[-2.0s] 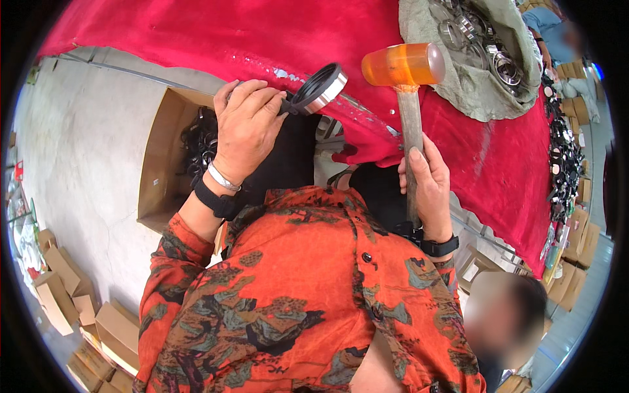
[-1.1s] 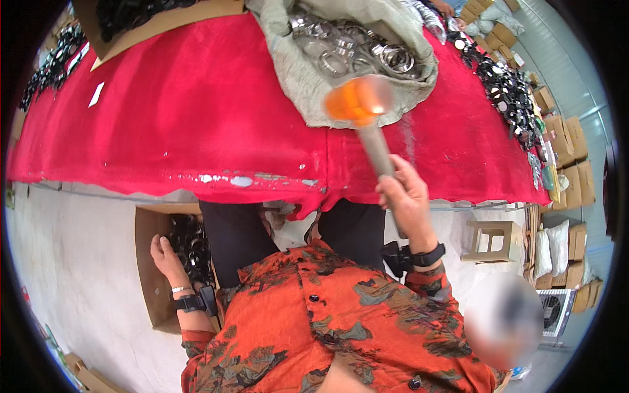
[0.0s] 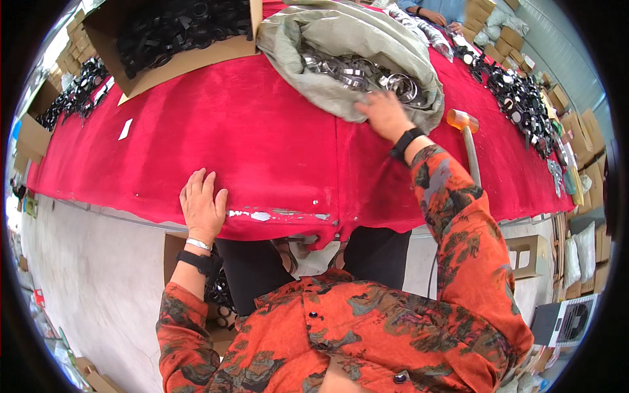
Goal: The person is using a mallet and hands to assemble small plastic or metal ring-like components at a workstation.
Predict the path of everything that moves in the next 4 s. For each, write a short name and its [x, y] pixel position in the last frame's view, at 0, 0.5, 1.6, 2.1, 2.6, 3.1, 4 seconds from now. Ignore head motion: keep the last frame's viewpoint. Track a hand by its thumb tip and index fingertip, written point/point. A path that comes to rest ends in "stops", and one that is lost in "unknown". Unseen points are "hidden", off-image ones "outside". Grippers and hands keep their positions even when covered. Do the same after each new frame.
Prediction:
left hand: [222, 191]/[210, 174] [226, 191]/[213, 174] [222, 187]/[212, 170] [269, 150]/[261, 126] [278, 141]/[265, 124] [258, 182]/[243, 163] [246, 186]/[232, 171]
right hand: [367, 116]/[357, 111] [386, 128]/[387, 123] [314, 186]/[306, 167] [345, 133]/[349, 120] [366, 140]/[359, 123] [387, 192]/[383, 172] [384, 193]/[384, 178]

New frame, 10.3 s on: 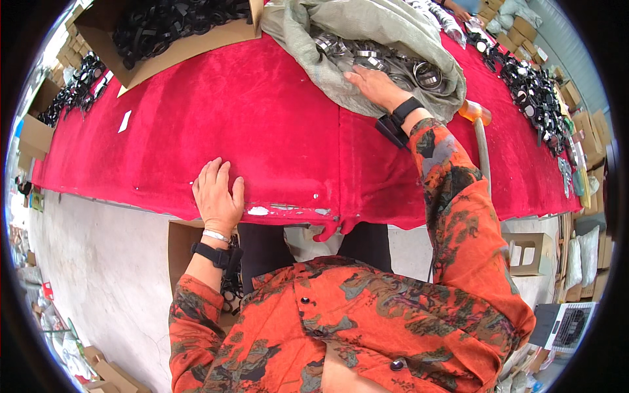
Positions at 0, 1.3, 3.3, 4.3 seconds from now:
right hand: [347, 78]/[351, 71] [329, 135]/[326, 117] unknown

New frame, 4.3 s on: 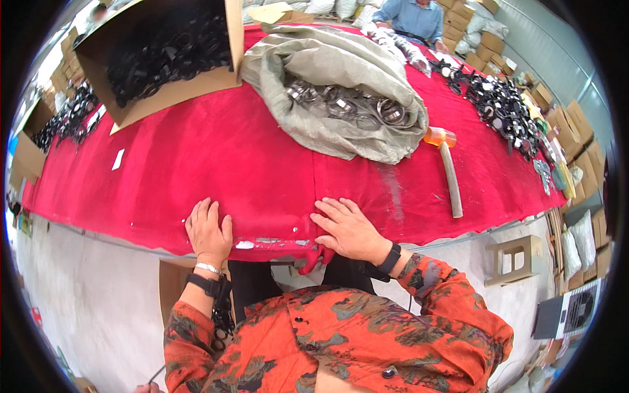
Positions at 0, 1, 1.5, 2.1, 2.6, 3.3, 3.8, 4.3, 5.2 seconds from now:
left hand: [227, 217]/[215, 202] [241, 206]/[228, 198] [238, 207]/[225, 198] [236, 207]/[224, 193] [236, 208]/[224, 193] [235, 208]/[222, 193] [236, 208]/[223, 193] [176, 194]/[188, 193] [124, 154]/[117, 155]
right hand: [321, 240]/[318, 214] [332, 223]/[325, 201] [333, 223]/[324, 203] unknown

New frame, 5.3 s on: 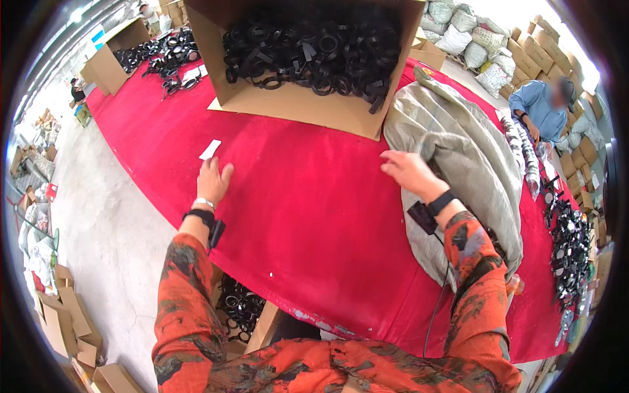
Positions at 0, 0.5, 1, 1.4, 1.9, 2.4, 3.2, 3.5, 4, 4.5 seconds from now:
bunch of black plastic magnifier frames: hidden [330, 56] [296, 56] [315, 70] [265, 74] [283, 85] [280, 115] [301, 133] [302, 134] [306, 160]
black plastic magnifier frame: hidden hidden hidden hidden hidden hidden [169, 113] [169, 113] [171, 150] [194, 152]
left hand: [230, 166]/[216, 156] [241, 196]/[229, 175] [240, 202]/[229, 181] [239, 200]/[228, 179] [242, 202]/[232, 183] unknown
right hand: [388, 165]/[387, 155] [333, 90]/[334, 75] [296, 50]/[292, 32] [322, 104]/[321, 103] [256, 53]/[253, 48] [300, 66]/[287, 62] [263, 88]/[267, 81] [290, 112]/[294, 103] [277, 82]/[279, 74] [302, 116]/[306, 113]

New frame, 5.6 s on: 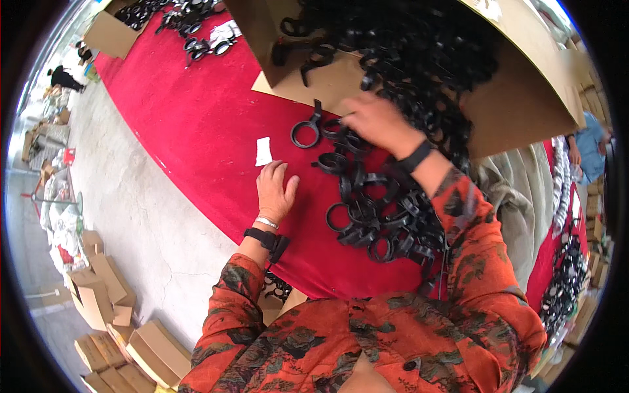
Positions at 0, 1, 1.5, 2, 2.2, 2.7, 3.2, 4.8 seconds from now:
gray-green sack of metal rings: [516, 201] [516, 201] [516, 201] [516, 201] [516, 201] [516, 201] [516, 201] [510, 232]
bunch of black plastic magnifier frames: [383, 201] [381, 180] [409, 197] stops
right hand: [350, 122]/[349, 107] [383, 111]/[372, 108] [487, 279]/[484, 263] [528, 331]/[526, 325] [499, 332]/[495, 329] [491, 345]/[487, 343] [523, 286]/[522, 281] [564, 210]/[566, 190]

